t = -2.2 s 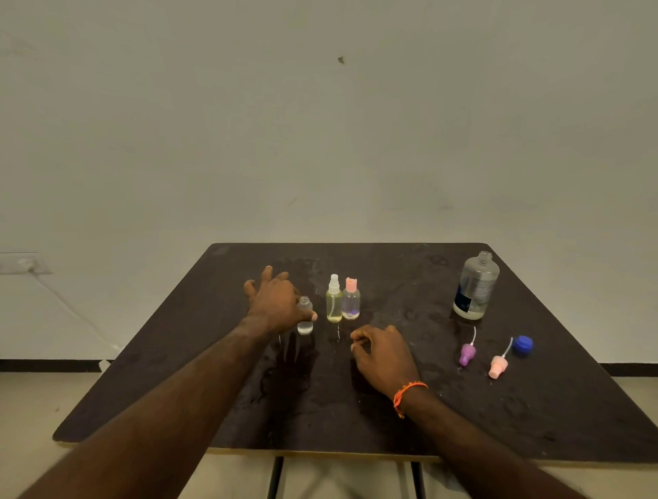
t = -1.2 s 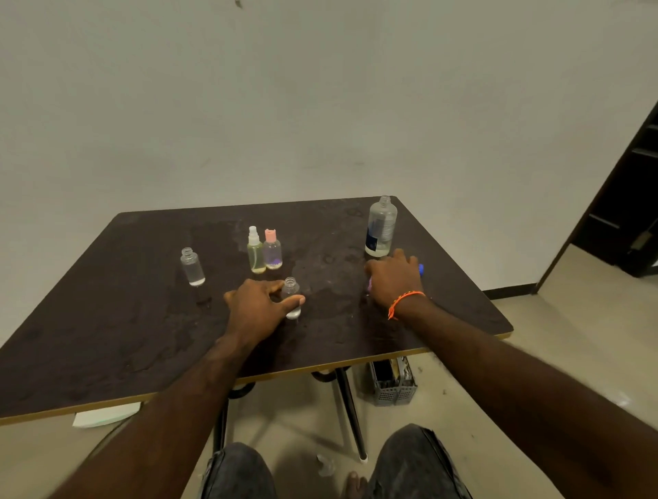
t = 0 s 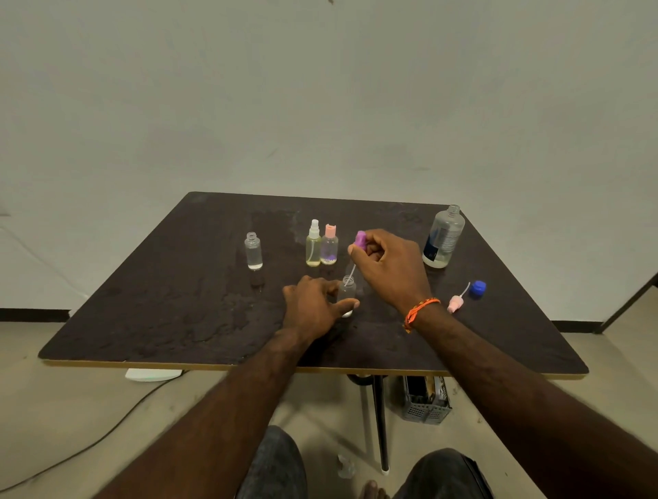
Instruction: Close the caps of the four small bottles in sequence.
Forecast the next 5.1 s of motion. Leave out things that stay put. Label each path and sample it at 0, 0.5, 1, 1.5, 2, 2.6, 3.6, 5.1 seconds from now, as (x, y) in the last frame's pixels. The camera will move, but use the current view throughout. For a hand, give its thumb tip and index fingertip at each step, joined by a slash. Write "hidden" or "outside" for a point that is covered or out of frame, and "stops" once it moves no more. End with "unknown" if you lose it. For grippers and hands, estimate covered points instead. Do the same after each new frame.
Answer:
small clear bottle: (347, 296) (347, 296) (344, 300) (343, 300) (344, 299) (345, 299) (344, 300) (297, 251)
purple spray cap: (360, 241) (353, 258) (348, 274) (348, 274) (349, 273) (349, 274) (349, 273) (297, 229)
left hand: (357, 294)/(346, 290) (355, 295)/(342, 287) (351, 298)/(339, 297) (353, 299)/(338, 297) (354, 301)/(340, 295) (355, 304)/(340, 298) (354, 307)/(338, 306) (288, 257)/(282, 268)
right hand: (355, 242)/(360, 246) (347, 265)/(352, 263) (333, 288)/(350, 272) (334, 284)/(354, 256) (341, 281)/(351, 256) (340, 282)/(358, 259) (342, 281)/(358, 270) (317, 270)/(305, 259)

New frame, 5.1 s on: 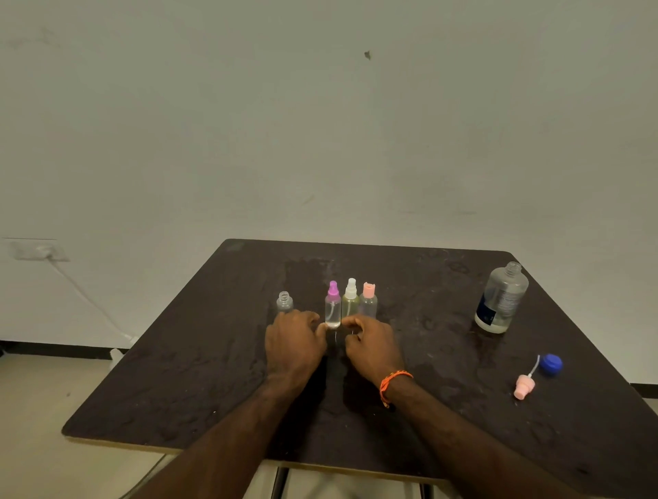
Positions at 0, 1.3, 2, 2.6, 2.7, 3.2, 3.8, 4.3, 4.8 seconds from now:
small clear bottle: (285, 303) (341, 354) (419, 373) (422, 374) (422, 374) (420, 373) (419, 375) stops
pink spray cap: (524, 386) (524, 386) (502, 378) (483, 372) (469, 364) (451, 332) (432, 359) stops
left hand: (323, 322)/(316, 334) (350, 370)/(349, 343) (432, 393)/(423, 364) (432, 397)/(425, 365) (434, 399)/(426, 368) (430, 399)/(423, 379) (429, 397)/(413, 384) (426, 396)/(410, 389) (427, 397)/(415, 384)
right hand: (354, 337)/(341, 324) (359, 365)/(350, 349) (492, 381)/(480, 356) (488, 378)/(475, 362) (471, 364)/(463, 346) (450, 329)/(451, 316) (418, 370)/(435, 358) (417, 371)/(436, 343) (432, 371)/(439, 337)

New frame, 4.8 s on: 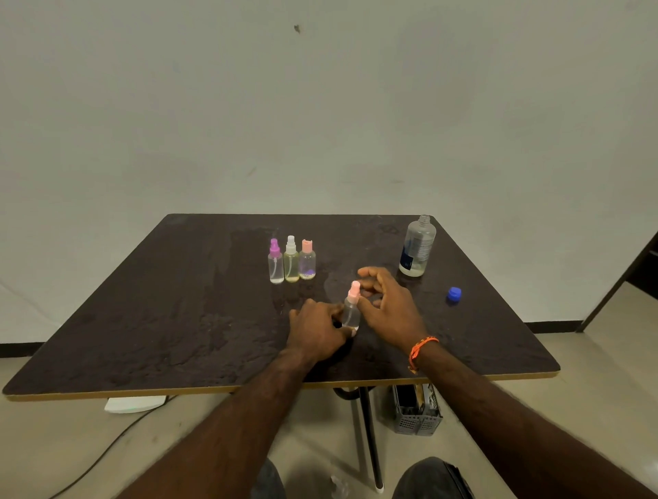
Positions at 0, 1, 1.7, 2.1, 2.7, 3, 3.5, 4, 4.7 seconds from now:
small clear bottle: (351, 317) (351, 315) (350, 313) (351, 312) (349, 314) (301, 310) (253, 276) (254, 266) (255, 267)
pink spray cap: (354, 290) (353, 291) (353, 290) (353, 290) (353, 291) (300, 286) (251, 256) (252, 247) (252, 246)
left hand: (355, 324)/(346, 317) (356, 315)/(354, 307) (358, 318)/(350, 310) (359, 320)/(349, 315) (354, 322)/(350, 312) (307, 315)/(295, 316) (258, 283)/(255, 280) (256, 277)/(252, 271) (306, 310)/(288, 284)
right hand: (356, 298)/(361, 272) (340, 305)/(353, 281) (354, 291)/(365, 281) (349, 294)/(354, 279) (347, 302)/(352, 292) (303, 298)/(301, 288) (260, 273)/(257, 280) (260, 274)/(254, 283) (346, 307)/(342, 301)

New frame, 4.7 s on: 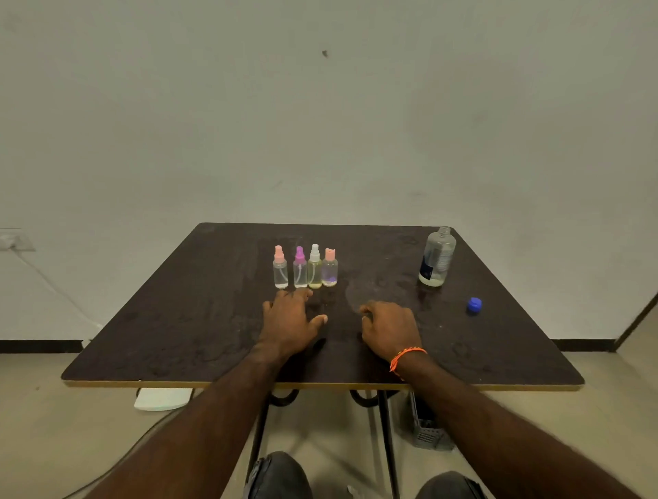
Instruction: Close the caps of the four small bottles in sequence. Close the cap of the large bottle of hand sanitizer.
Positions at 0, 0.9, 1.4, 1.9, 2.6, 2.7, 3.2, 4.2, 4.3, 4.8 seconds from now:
large hand sanitizer bottle: (437, 258) (438, 257) (439, 256) (377, 292) (368, 301) stops
blue screw cap: (474, 305) (474, 305) (474, 305) (474, 305) (473, 303) (473, 303) (442, 295) (376, 267) stops
left hand: (329, 315)/(313, 290) (447, 262)/(431, 233) (451, 265)/(428, 240) (391, 306)/(370, 272) (381, 317)/(363, 282) (382, 318)/(363, 283) (385, 320)/(365, 287) (382, 318)/(359, 290) stops
right hand: (368, 313)/(364, 308) (453, 271)/(459, 248) (443, 270)/(447, 246) (384, 315)/(386, 283) (453, 312)/(452, 293) (469, 309)/(470, 290) (436, 297)/(436, 287) (365, 274)/(369, 253) (374, 272)/(366, 255) (368, 275)/(368, 253)

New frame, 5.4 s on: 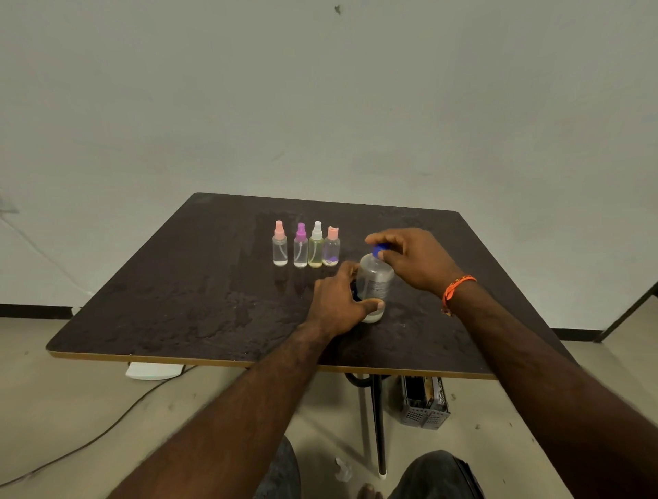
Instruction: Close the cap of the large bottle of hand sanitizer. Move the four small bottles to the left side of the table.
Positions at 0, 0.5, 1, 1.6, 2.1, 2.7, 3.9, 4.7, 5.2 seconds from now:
small clear bottle: (300, 252) (300, 252) (300, 252) (300, 252) (300, 252) (300, 252) (296, 253) (262, 206) (261, 202)
purple spray cap: (300, 230) (300, 230) (300, 230) (300, 230) (300, 230) (300, 230) (296, 232) (261, 187) (260, 184)
small clear bottle: (280, 251) (280, 251) (280, 251) (280, 251) (280, 251) (280, 251) (282, 255) (250, 208) (250, 202)
pink spray cap: (279, 228) (279, 228) (279, 228) (279, 228) (279, 228) (279, 228) (281, 235) (249, 191) (249, 186)
yellowish bottle with white sprayer: (316, 247) (316, 247) (316, 247) (316, 247) (316, 247) (316, 247) (311, 248) (274, 201) (272, 197)
purplish bottle with pink cap: (331, 248) (331, 248) (331, 248) (331, 248) (331, 248) (331, 248) (327, 252) (285, 205) (284, 200)
large hand sanitizer bottle: (373, 287) (373, 287) (373, 287) (370, 288) (402, 279) (430, 284) stops
blue screw cap: (380, 250) (381, 250) (382, 247) (382, 249) (411, 242) (446, 248) stops
left hand: (383, 303)/(360, 271) (382, 303)/(359, 271) (383, 305)/(361, 272) (383, 305)/(361, 273) (414, 298)/(398, 266) (402, 304)/(380, 271) (297, 258)/(297, 250) (263, 211)/(264, 205) (262, 210)/(260, 194)
right hand: (377, 254)/(373, 236) (380, 254)/(375, 237) (374, 254)/(379, 239) (364, 256)/(380, 240) (407, 283)/(417, 255) (426, 282)/(453, 276) (310, 263)/(313, 247) (273, 213)/(276, 206) (271, 211)/(285, 190)

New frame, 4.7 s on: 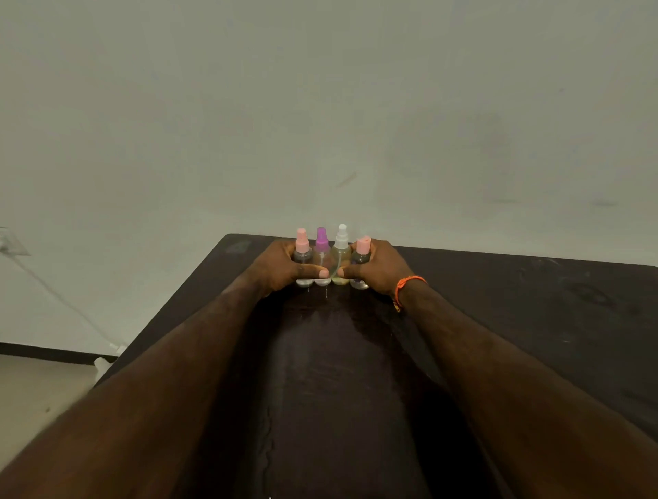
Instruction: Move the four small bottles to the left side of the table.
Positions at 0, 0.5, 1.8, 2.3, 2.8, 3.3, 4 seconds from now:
large hand sanitizer bottle: outside outside outside outside outside outside (657, 266)
left hand: (324, 274)/(326, 263) (323, 272)/(319, 242) outside/(507, 495) outside outside outside (628, 307)/(606, 243)
right hand: (340, 276)/(345, 263) (337, 273)/(358, 233) outside outside outside outside outside

